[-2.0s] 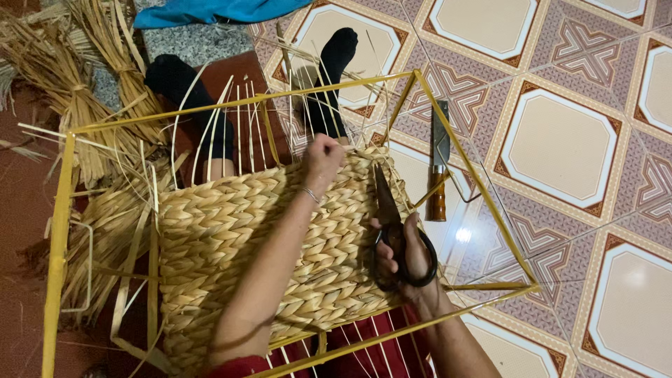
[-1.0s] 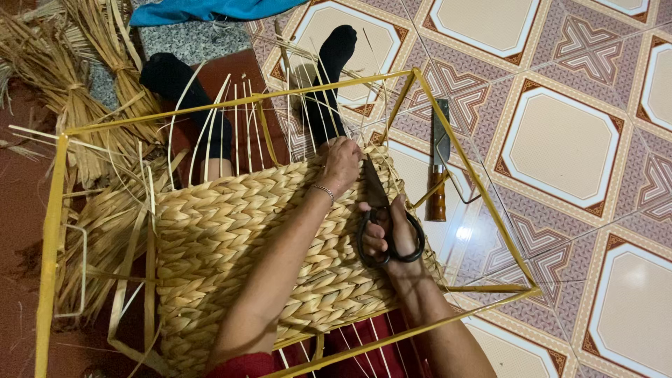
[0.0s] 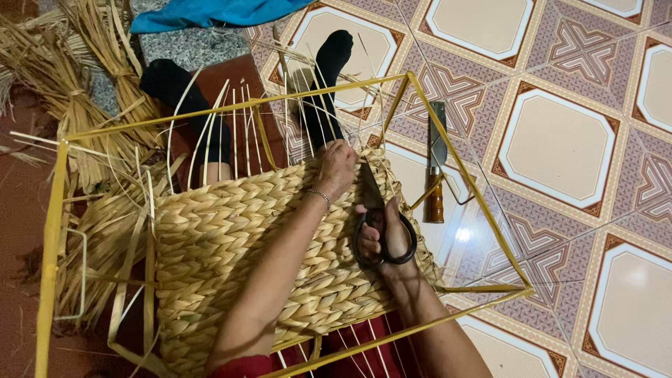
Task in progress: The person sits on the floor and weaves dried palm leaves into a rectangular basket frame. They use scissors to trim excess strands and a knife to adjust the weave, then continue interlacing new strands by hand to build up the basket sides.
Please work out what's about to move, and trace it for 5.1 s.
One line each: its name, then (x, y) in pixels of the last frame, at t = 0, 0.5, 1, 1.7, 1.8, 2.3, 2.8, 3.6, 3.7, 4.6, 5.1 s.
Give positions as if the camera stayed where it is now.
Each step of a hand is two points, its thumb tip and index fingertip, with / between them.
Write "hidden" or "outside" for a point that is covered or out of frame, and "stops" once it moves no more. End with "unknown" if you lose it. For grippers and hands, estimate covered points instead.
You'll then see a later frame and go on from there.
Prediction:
black-handled scissors: (377, 215) (389, 252) (383, 246) (383, 239) (382, 239) (397, 255) (386, 267) (365, 270) (362, 269) (361, 261) (389, 271)
yellow basket frame with woven base: (284, 253) (293, 252) (291, 252) (293, 254) (293, 254) (303, 238) stops
bunch of small leaf clippings: hidden hidden hidden hidden hidden (290, 154) (246, 202) hidden hidden hidden hidden
left hand: (352, 155)/(351, 160) (353, 163)/(354, 165) (350, 172)/(349, 179) (354, 172)/(349, 176) (354, 169)/(351, 174) (290, 144)/(292, 142) (241, 184)/(248, 188) (293, 229)/(294, 223) (295, 226)/(296, 222) (288, 218)/(298, 219) (310, 211)/(310, 218)
right hand: (397, 195)/(357, 209) (416, 233)/(364, 243) (408, 226)/(358, 239) (403, 222)/(360, 232) (401, 222)/(359, 234) (424, 248)/(376, 253) (388, 282)/(390, 257) (370, 294)/(372, 248) (371, 291)/(367, 250) (385, 260)/(362, 239) (391, 288)/(396, 255)

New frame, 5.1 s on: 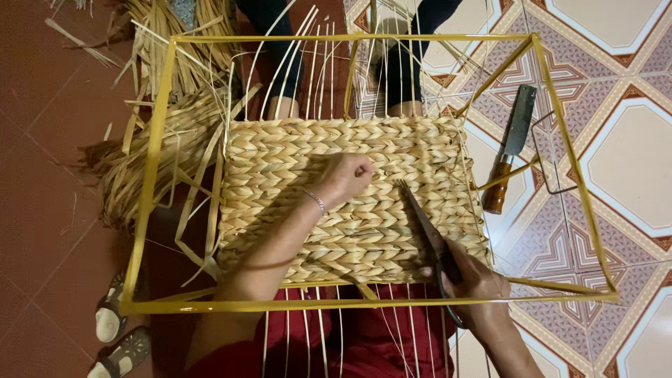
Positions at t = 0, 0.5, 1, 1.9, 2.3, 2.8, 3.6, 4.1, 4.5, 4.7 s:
black-handled scissors: (438, 250) (440, 251) (412, 229) (418, 236) (413, 236) (394, 224) (387, 227) (387, 225) (388, 225) (403, 226)
left hand: (366, 176)/(366, 182) (369, 171)/(370, 178) (367, 169)/(362, 180) (329, 146)/(325, 150) (353, 180)/(348, 188) (341, 175)/(338, 181) (344, 174)/(337, 181) (340, 176)/(335, 184) (337, 177)/(340, 184) (333, 152)/(331, 160)
right hand: (436, 267)/(449, 237) (432, 271)/(452, 238) (411, 255)/(420, 213) (421, 254)/(430, 219) (415, 259)/(424, 220) (399, 251)/(405, 210) (394, 249)/(394, 209) (393, 238)/(393, 203) (390, 243)/(395, 207) (406, 243)/(411, 211)

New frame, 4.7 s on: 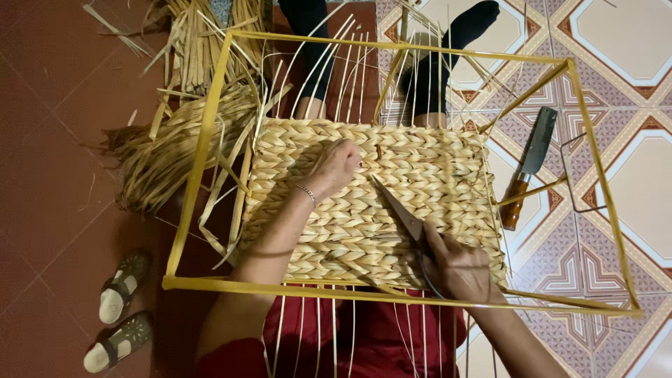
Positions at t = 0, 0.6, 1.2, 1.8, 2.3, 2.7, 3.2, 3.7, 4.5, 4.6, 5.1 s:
black-handled scissors: (419, 235) (448, 256) (445, 251) (451, 222) (432, 213) (428, 208) (450, 272) (455, 331) (440, 300) (437, 300) (424, 307)
bunch of small leaf clippings: hidden hidden hidden hidden hidden hidden (328, 171) (265, 289) (202, 250) (207, 243) (213, 240)
left hand: (355, 156)/(352, 164) (374, 139)/(370, 151) (385, 149)/(387, 155) (396, 141)/(388, 152) (401, 142)/(386, 151) (398, 138)/(389, 150) (332, 154)/(335, 152) (269, 291)/(274, 294) (178, 237)/(178, 239) (169, 225)/(184, 238) (221, 267)/(214, 234)
right hand: (421, 251)/(428, 221) (440, 277)/(460, 248) (434, 271)/(455, 241) (472, 223)/(441, 253) (462, 196)/(407, 209) (453, 191)/(405, 204) (474, 272)/(448, 306) (469, 344)/(453, 337) (452, 326)/(447, 310) (451, 326)/(446, 310) (422, 335)/(427, 300)

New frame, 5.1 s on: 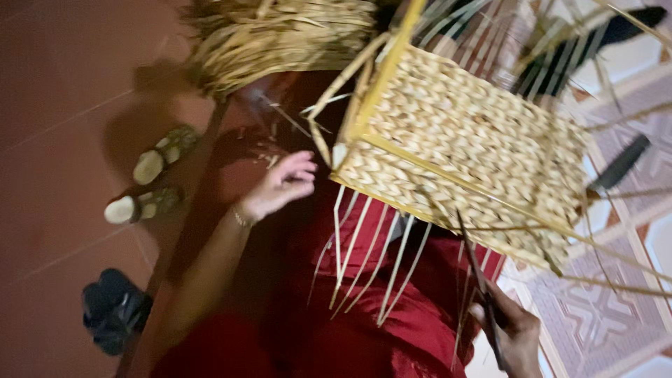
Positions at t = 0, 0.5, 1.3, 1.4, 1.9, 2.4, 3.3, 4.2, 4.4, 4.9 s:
black-handled scissors: (482, 288) (526, 296) (507, 347) (504, 342) (497, 324) (492, 312) (487, 304) (474, 303) (475, 306) outside
yellow basket frame with woven base: (462, 152) (489, 160) (490, 168) (492, 169) (493, 168) (492, 169) (495, 167) stops
left hand: (309, 184)/(308, 153) (363, 210)/(361, 174) (431, 250)/(420, 237) (432, 246)/(424, 235) (427, 236)/(425, 236) (419, 238)/(419, 240) (414, 238)/(414, 240) (409, 238)/(409, 243) (408, 242)/(406, 247) (404, 230)/(412, 214)
right hand: (474, 311)/(486, 283) (502, 313)/(524, 286) (490, 362)/(490, 329) (488, 361)/(486, 327) (487, 339)/(475, 312) (488, 320)/(463, 302) (479, 313)/(458, 296) (459, 311)/(451, 292) (460, 321)/(450, 302) outside/(521, 359)

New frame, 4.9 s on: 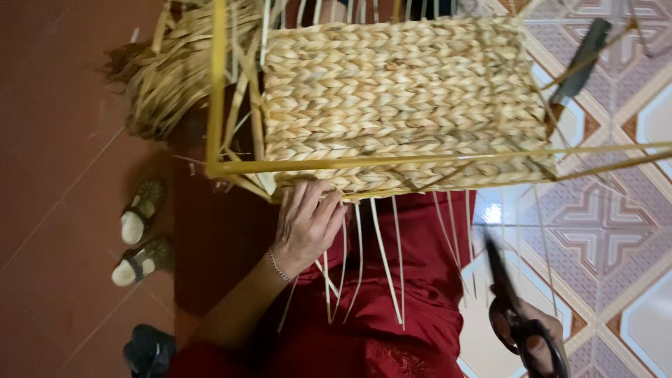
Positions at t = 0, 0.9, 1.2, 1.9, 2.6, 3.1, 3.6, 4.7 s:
black-handled scissors: (514, 313) (521, 298) (501, 311) (501, 311) (515, 299) (535, 289) hidden (366, 234)
yellow basket frame with woven base: (403, 107) (403, 124) (409, 124) (418, 115) (416, 113) (392, 98) (387, 97) (395, 102)
left hand: (336, 207)/(335, 190) (311, 246)/(306, 233) (290, 212)/(271, 190) (294, 167)/(255, 128) (279, 196)/(261, 179) (290, 204)/(284, 200) (299, 191)/(288, 178) (310, 182)/(307, 180)
right hand: (539, 341)/(500, 291) (526, 285)/(540, 285) (550, 211)/(542, 190) (575, 189)/(563, 166) (509, 299)/(526, 303) (513, 301)/(543, 302) unknown

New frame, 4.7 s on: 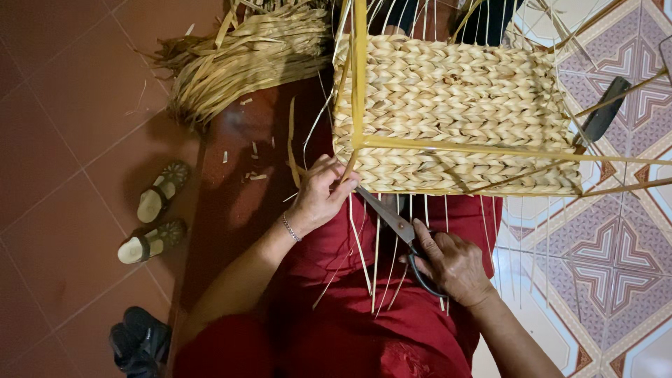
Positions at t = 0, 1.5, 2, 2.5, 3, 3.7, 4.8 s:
black-handled scissors: (405, 233) (409, 194) (413, 196) (411, 196) (423, 178) (418, 171) (433, 208)
yellow basket frame with woven base: (454, 118) (458, 121) (466, 120) stops
left hand: (356, 180)/(353, 177) (360, 142)/(362, 140) (362, 149)/(363, 144) (360, 143)/(360, 144) (305, 92)/(310, 85) (374, 121)/(377, 118) (313, 98)/(313, 82)
right hand: (412, 256)/(418, 219) (419, 228)/(427, 187) (419, 229)/(428, 188) (415, 223)/(425, 184) (418, 213)/(441, 176) (418, 205)/(429, 166) (426, 241)/(444, 206)

